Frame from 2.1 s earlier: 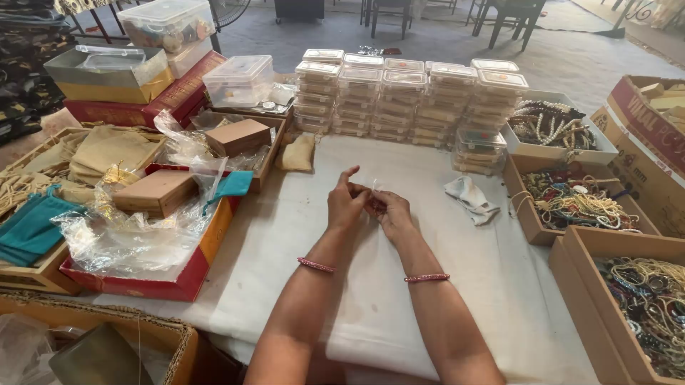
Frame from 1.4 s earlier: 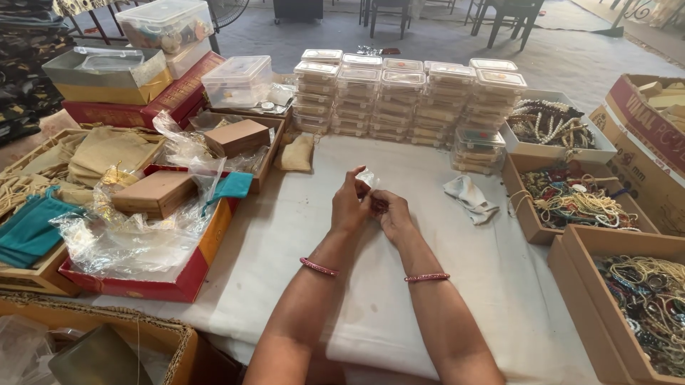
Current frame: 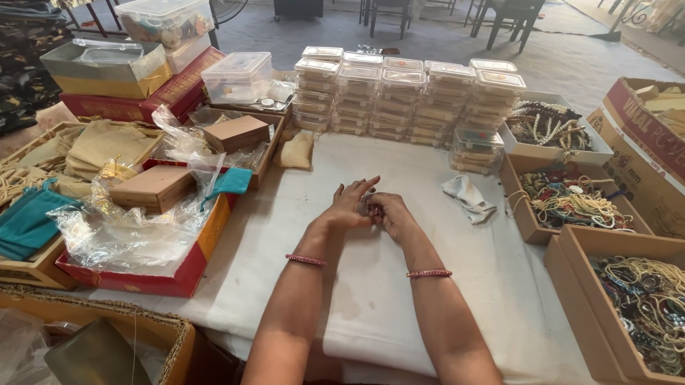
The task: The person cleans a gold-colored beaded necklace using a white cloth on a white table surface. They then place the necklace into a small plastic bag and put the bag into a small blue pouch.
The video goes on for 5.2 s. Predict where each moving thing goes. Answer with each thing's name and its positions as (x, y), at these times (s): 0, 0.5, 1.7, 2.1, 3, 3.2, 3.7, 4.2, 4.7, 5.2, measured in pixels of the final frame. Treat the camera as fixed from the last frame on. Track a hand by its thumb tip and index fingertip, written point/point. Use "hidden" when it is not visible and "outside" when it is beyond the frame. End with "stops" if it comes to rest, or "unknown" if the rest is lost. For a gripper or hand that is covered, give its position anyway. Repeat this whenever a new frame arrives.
small clear plastic bag: (366, 203) hidden (374, 197) (380, 196) (375, 195) (373, 192) (369, 186) (404, 183) (393, 195) (393, 195)
dark red beaded necklace: (376, 213) hidden hidden (372, 184) (368, 189) (366, 189) (363, 188) (376, 195) (390, 203) (390, 203)
teal drawstring pouch: (28, 219) (28, 219) (28, 219) (28, 219) (28, 219) (28, 219) (28, 219) (28, 219) (28, 219) (36, 205)
left hand: (372, 225)/(379, 178) (377, 206)/(375, 189) (379, 206)/(373, 187) (394, 207)/(390, 186) (383, 203)/(374, 187) (383, 201)/(374, 185) (384, 197)/(356, 176) (372, 173)/(337, 156) (194, 114)/(173, 95) (34, 209)/(16, 196)
right hand: (371, 197)/(369, 203) (374, 197)/(375, 195) (380, 196)/(383, 192) (380, 179)/(377, 171) (375, 181)/(371, 178) (378, 175)/(375, 169) (380, 167)/(367, 169) (386, 184)/(390, 181) (392, 182)/(415, 160) (446, 197)/(456, 187)

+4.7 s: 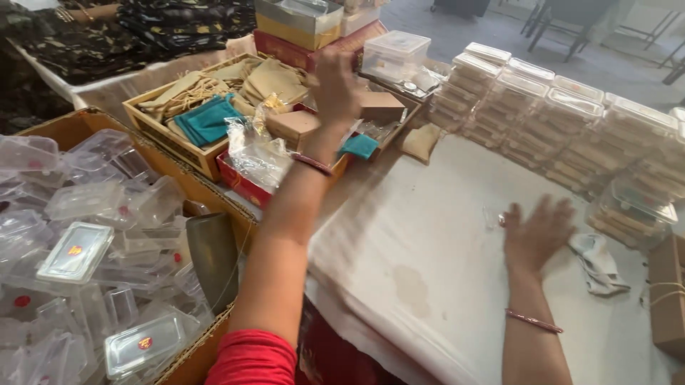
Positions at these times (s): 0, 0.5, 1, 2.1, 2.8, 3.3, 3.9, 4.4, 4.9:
small clear plastic bag: (496, 219) (496, 219) (496, 219) (496, 219) (496, 219) (496, 219) (523, 221) (482, 223) (472, 205)
dark red beaded necklace: (502, 220) (502, 220) (502, 220) (502, 220) (502, 220) (502, 220) (498, 221) (494, 221) (490, 209)
teal drawstring pouch: (209, 118) (227, 110) (237, 105) (425, 93) (473, 203) (475, 201) (473, 203) (467, 199) (461, 199)
white cloth: (597, 263) (595, 249) (598, 266) (599, 259) stops
left hand: (356, 76)/(350, 54) (219, 112)/(212, 99) (230, 107)/(222, 108) (434, 109)/(427, 94) (472, 210)/(470, 207) (465, 201)/(464, 198) (482, 215)/(477, 203) (480, 208)/(481, 188) (474, 200)/(468, 203)
right hand: (513, 206)/(550, 194) (565, 248)/(582, 243) (547, 241)/(570, 233) (484, 226)/(490, 213) (478, 216)/(483, 211) (482, 217)/(490, 210) (527, 229)/(535, 219) (508, 210)/(511, 199) (487, 212)/(486, 206)

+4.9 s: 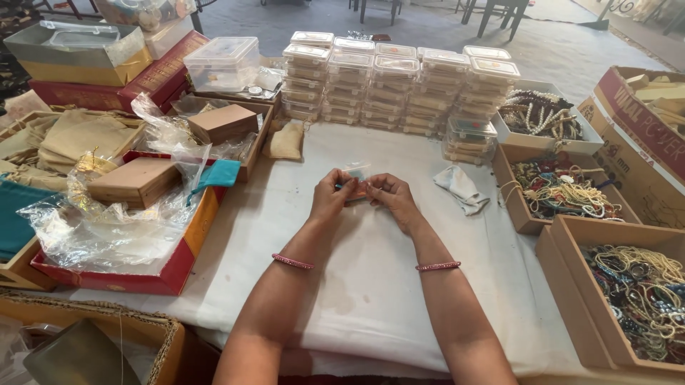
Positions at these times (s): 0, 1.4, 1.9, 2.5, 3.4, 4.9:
small clear plastic bag: (359, 182) (356, 196) hidden hidden hidden hidden
teal drawstring pouch: (346, 182) (353, 178) (353, 180) (356, 180) (360, 187) (355, 193)
white cloth: (461, 189) (461, 189) (461, 189) (461, 189) (461, 189) (361, 175)
left hand: (355, 179)/(351, 184) (343, 179)/(342, 181) (352, 186)/(349, 183) (357, 188)/(353, 185) (352, 197)/(354, 189) (337, 190)/(340, 178)
right hand: (369, 186)/(366, 181) (367, 199)/(367, 193) (363, 200)/(364, 195) (366, 195)/(367, 184) (369, 200)/(363, 189) (378, 190)/(367, 177)

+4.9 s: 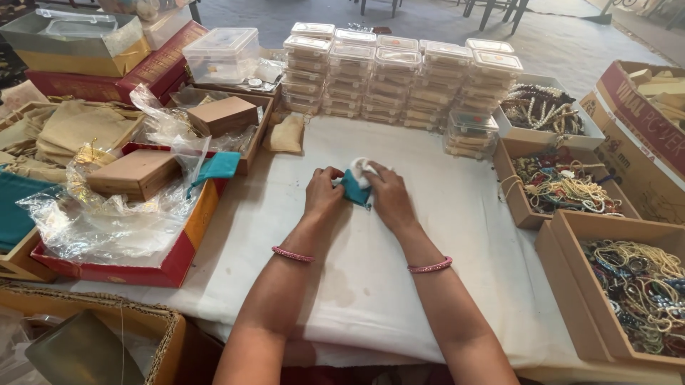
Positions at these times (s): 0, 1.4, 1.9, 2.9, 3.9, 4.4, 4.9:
teal drawstring pouch: (355, 188) (358, 184) (347, 181) (347, 181) (347, 181) (347, 181) (394, 167)
white cloth: (362, 171) (380, 172) (419, 158) (416, 178) (450, 179) stops
clear plastic lidded box: hidden hidden outside outside (354, 178) (347, 180) (344, 175)
left hand: (337, 186)/(340, 174) (365, 191)/(362, 176) (117, 228)/(79, 213) outside (332, 163)/(335, 153) (335, 175)/(316, 170) (317, 167)/(317, 147)
right hand: (379, 186)/(368, 173) (380, 178)/(383, 165) (406, 172)/(422, 160) (394, 177)/(406, 157) (355, 193)/(354, 181) (359, 198)/(361, 186) (402, 165)/(405, 166)

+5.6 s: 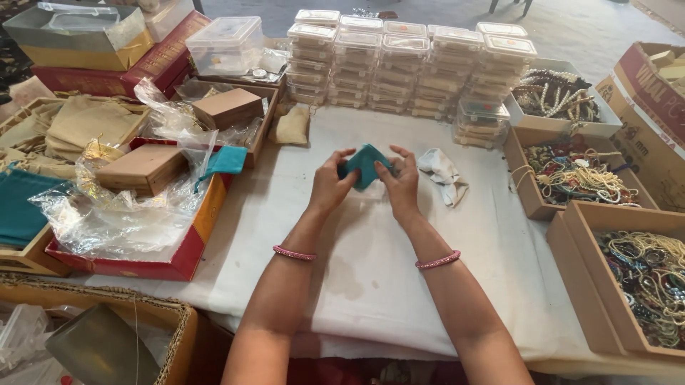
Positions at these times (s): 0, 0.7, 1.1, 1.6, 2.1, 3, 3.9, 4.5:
teal drawstring pouch: (366, 166) (367, 174) (364, 177) stops
left hand: (358, 171)/(354, 150) (361, 169)/(351, 165) (354, 165)/(346, 163) (343, 167)/(358, 162) (358, 173)/(364, 167) (358, 175)/(355, 170) (354, 187)/(357, 177) (352, 185)/(356, 182)
right hand: (378, 162)/(389, 146) (382, 161)/(387, 163) (382, 165)/(389, 160) (380, 167)/(382, 163) (379, 169)/(378, 163) (372, 175)/(379, 168) (375, 183)/(376, 174) (374, 185)/(373, 183)

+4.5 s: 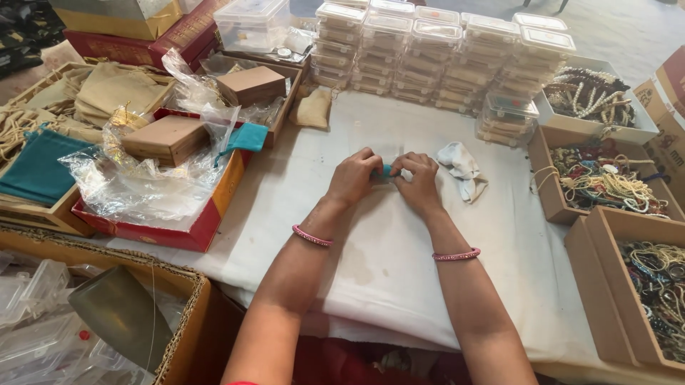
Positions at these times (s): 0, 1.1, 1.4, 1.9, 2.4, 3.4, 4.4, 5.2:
teal drawstring pouch: (384, 171) (377, 175) (377, 175) (377, 175) (380, 168) (516, 91) (525, 89) (525, 89)
clear plastic lidded box: (384, 172) (374, 174) (377, 177) (378, 177) (379, 170) (515, 92) (526, 90) (526, 90)
left hand: (374, 174)/(378, 171) (355, 134)/(353, 119) (384, 195)/(380, 175) (371, 201)/(383, 172) (376, 210)/(359, 136) (380, 206)/(373, 157) (387, 173)/(378, 159) (390, 183)/(381, 173)
right hand: (395, 176)/(394, 174) (387, 166)/(394, 154) (411, 156)/(418, 140) (402, 158)/(408, 146) (386, 186)/(382, 174) (537, 97)/(529, 93) outside (582, 194)/(574, 174)

